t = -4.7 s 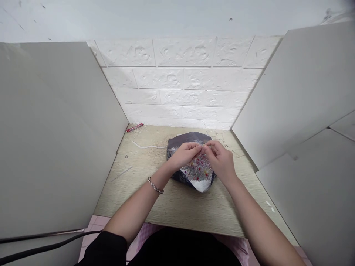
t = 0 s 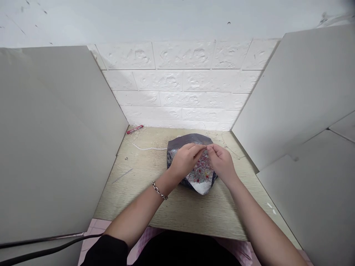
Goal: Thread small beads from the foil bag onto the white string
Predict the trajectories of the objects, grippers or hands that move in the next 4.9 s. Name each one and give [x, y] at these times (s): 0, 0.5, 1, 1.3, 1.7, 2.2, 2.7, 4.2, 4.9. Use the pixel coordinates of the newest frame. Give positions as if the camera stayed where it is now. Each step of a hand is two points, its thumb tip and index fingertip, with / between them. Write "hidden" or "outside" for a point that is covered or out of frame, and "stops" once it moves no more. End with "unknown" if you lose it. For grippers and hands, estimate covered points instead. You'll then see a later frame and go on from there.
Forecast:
small beads on thin clear thread: [206, 147] [207, 150] [209, 154] [208, 155] [206, 153] [207, 150] [204, 153] [200, 144] [204, 145]
left hand: [204, 151]/[206, 148] [207, 154]/[208, 154] [202, 152]/[208, 153] [205, 154]/[205, 155] [204, 153]/[203, 153] [205, 156]/[207, 155] [204, 160]/[203, 164] [200, 144]/[197, 153] [201, 148]/[205, 147]

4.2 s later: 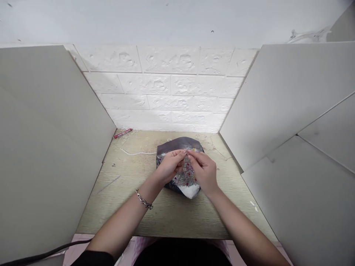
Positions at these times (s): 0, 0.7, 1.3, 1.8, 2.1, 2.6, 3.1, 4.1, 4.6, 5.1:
left hand: [187, 152]/[185, 160] [189, 155]/[193, 154] [188, 155]/[189, 154] [188, 159]/[191, 156] [189, 160]/[191, 158] [188, 159]/[190, 156] [189, 159]/[190, 157] [188, 160]/[188, 158] [186, 158]/[189, 157] [188, 154]/[190, 159]
right hand: [191, 159]/[187, 154] [203, 150]/[200, 149] [194, 152]/[193, 150] [195, 154]/[193, 151] [194, 154]/[192, 151] [192, 155]/[189, 153] stops

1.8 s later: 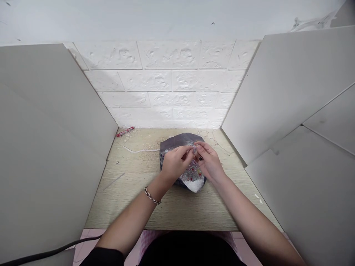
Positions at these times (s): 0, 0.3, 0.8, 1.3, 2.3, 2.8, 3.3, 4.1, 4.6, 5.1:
left hand: [192, 152]/[194, 149] [192, 153]/[194, 151] [192, 152]/[193, 150] [192, 152]/[193, 151] [191, 153]/[192, 151] [190, 151]/[192, 150] [192, 147]/[194, 153] [189, 151]/[189, 156] [192, 148]/[194, 154] [192, 148]/[191, 158]
right hand: [198, 146]/[196, 144] [198, 146]/[196, 144] [195, 148]/[192, 146] [195, 148]/[192, 146] [194, 149]/[191, 147] [196, 150]/[191, 147] [195, 150]/[190, 147] [193, 153]/[191, 155] [195, 152]/[192, 155] [195, 152]/[196, 158]

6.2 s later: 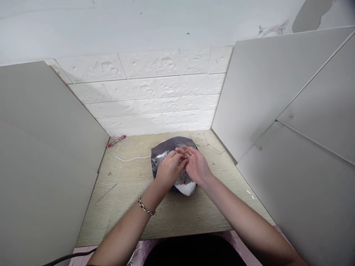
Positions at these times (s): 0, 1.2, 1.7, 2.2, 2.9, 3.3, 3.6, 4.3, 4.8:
left hand: [185, 161]/[185, 160] [185, 167]/[186, 167] [184, 168]/[185, 169] [185, 154]/[183, 158] [180, 152]/[176, 159] [180, 153]/[179, 159] [180, 153]/[181, 158] [180, 155]/[177, 162] [181, 154]/[179, 161]
right hand: [189, 148]/[185, 147] [185, 152]/[180, 154] [183, 154]/[178, 156] [188, 150]/[187, 150] [182, 158]/[179, 154] [184, 156]/[180, 154] [184, 156]/[181, 154] stops

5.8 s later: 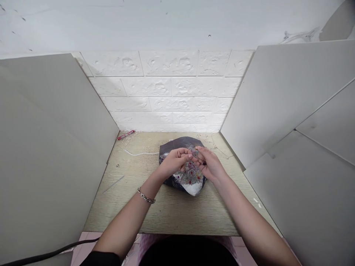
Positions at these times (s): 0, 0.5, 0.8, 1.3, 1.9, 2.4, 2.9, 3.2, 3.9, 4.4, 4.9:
left hand: [195, 155]/[193, 156] [190, 154]/[189, 157] [188, 150]/[186, 157] [187, 152]/[187, 157] [188, 155]/[186, 161] stops
right hand: [198, 147]/[200, 152] [198, 148]/[202, 154] [197, 149]/[200, 155] [195, 149]/[201, 157] [194, 151]/[195, 154] [194, 151]/[195, 154] [193, 151]/[194, 155] [194, 151]/[195, 155] [194, 151]/[194, 154] [194, 151]/[194, 155] [193, 152]/[192, 152]

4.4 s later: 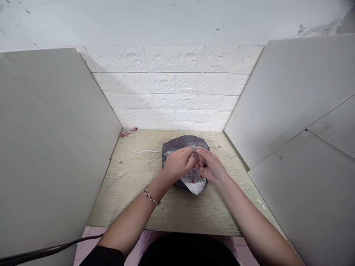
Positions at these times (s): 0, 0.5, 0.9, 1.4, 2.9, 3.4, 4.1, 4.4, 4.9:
left hand: [192, 156]/[191, 161] [191, 155]/[190, 160] [192, 154]/[191, 159] [195, 151]/[196, 158] [199, 155]/[195, 160] [190, 149]/[189, 153] [196, 151]/[193, 157] [196, 153]/[195, 159] [169, 138]/[169, 138]
right hand: [198, 150]/[199, 154] [197, 151]/[196, 151] [196, 151]/[195, 151] [196, 152]/[194, 151] [200, 152]/[200, 159] [202, 147]/[202, 156] [196, 152]/[194, 150] [199, 150]/[197, 151] [187, 104]/[183, 109]

